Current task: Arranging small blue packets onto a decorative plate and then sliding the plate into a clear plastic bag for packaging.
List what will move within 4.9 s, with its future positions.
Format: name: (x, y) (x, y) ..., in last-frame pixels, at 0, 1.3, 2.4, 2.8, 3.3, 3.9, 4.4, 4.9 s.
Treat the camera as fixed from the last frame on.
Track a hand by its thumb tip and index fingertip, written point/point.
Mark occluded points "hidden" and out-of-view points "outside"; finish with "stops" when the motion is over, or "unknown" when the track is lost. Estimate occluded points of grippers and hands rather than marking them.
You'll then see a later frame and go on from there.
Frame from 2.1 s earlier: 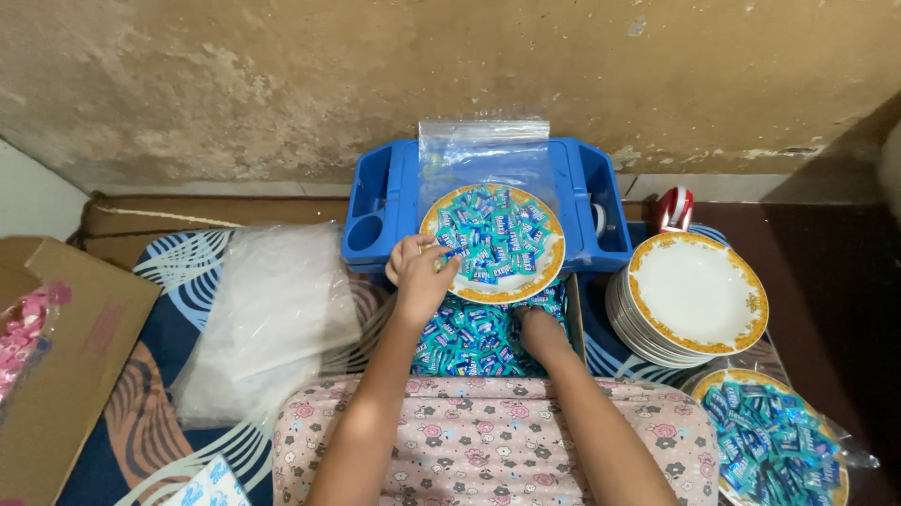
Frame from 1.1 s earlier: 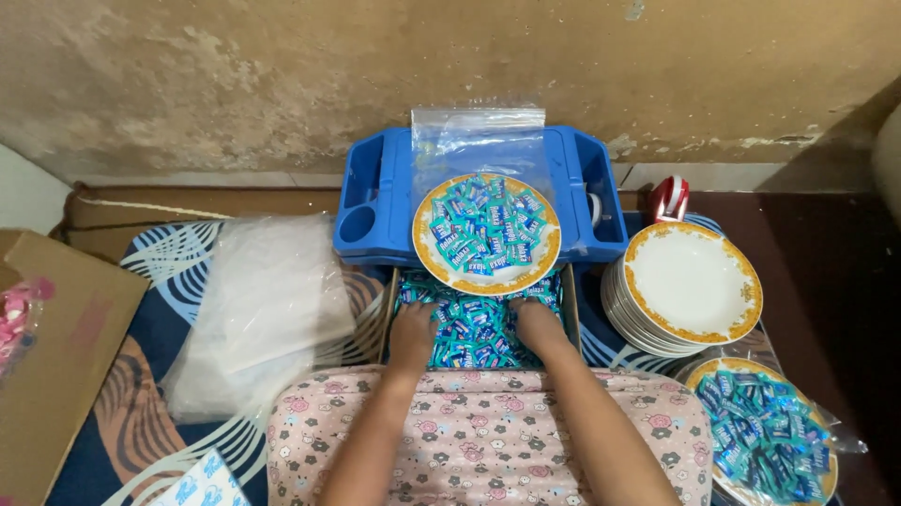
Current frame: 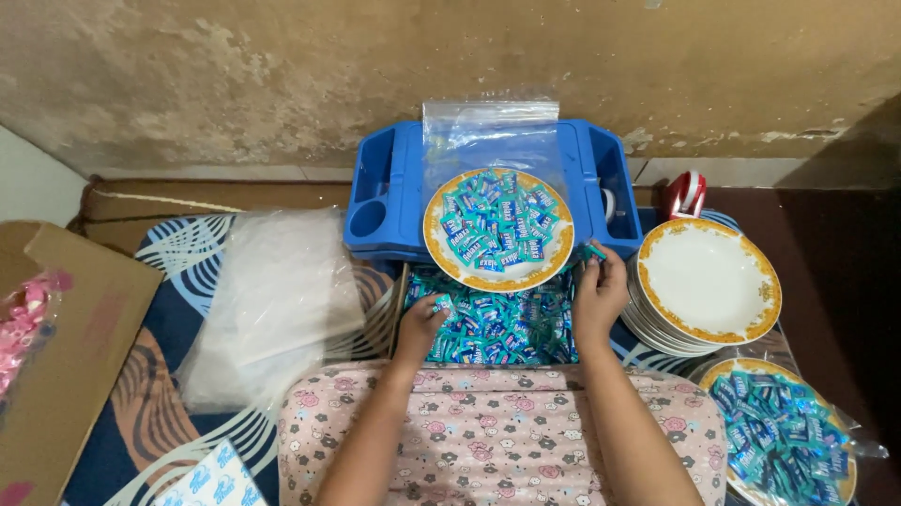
small blue candy packet: (441, 304) (423, 304) (497, 251) (494, 245) hidden hidden hidden hidden
left hand: (449, 311)/(444, 299) (427, 306)/(422, 298) (501, 261)/(510, 233) (497, 253)/(507, 227) (429, 309)/(434, 301) (436, 317)/(450, 308) (430, 305)/(430, 295) (429, 307)/(427, 297)
right hand: (595, 262)/(596, 246) (504, 312)/(497, 290) (511, 309)/(509, 304) (511, 309)/(511, 303) (522, 297)/(519, 294) (510, 306)/(515, 292) (502, 304)/(504, 302) (471, 326)/(469, 319)

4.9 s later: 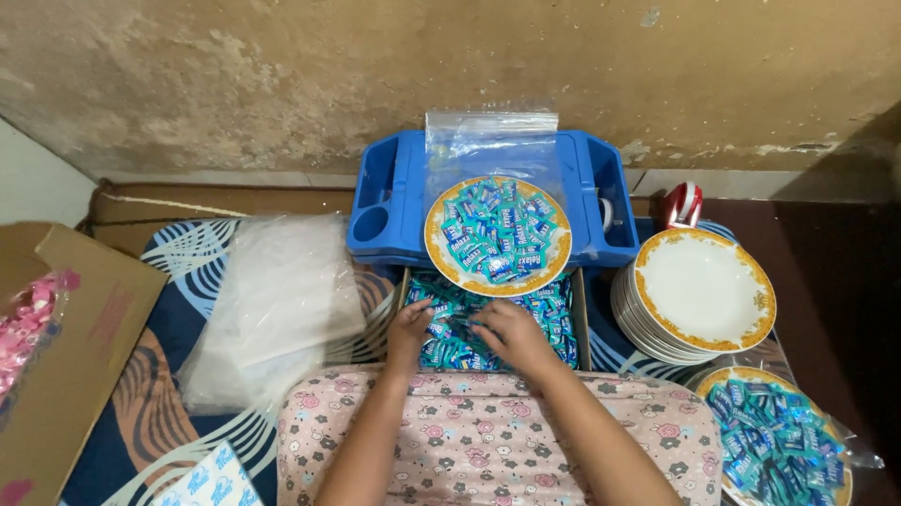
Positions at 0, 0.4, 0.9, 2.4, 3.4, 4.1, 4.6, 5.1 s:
small blue candy packet: (472, 325) (521, 280) (525, 268) stops
small blue candy packet: (428, 311) (430, 311) (429, 311) (418, 303) (434, 244) hidden hidden hidden
left hand: (432, 309)/(430, 300) (432, 310)/(429, 300) (432, 311)/(430, 302) (425, 304)/(418, 294) (430, 248)/(435, 236) (443, 338)/(448, 318) (448, 332)/(444, 319) (428, 307)/(425, 307)
right hand: (474, 328)/(471, 321) (528, 285)/(528, 270) (523, 281)/(523, 266) (492, 318)/(481, 303) (497, 316)/(490, 304) stops

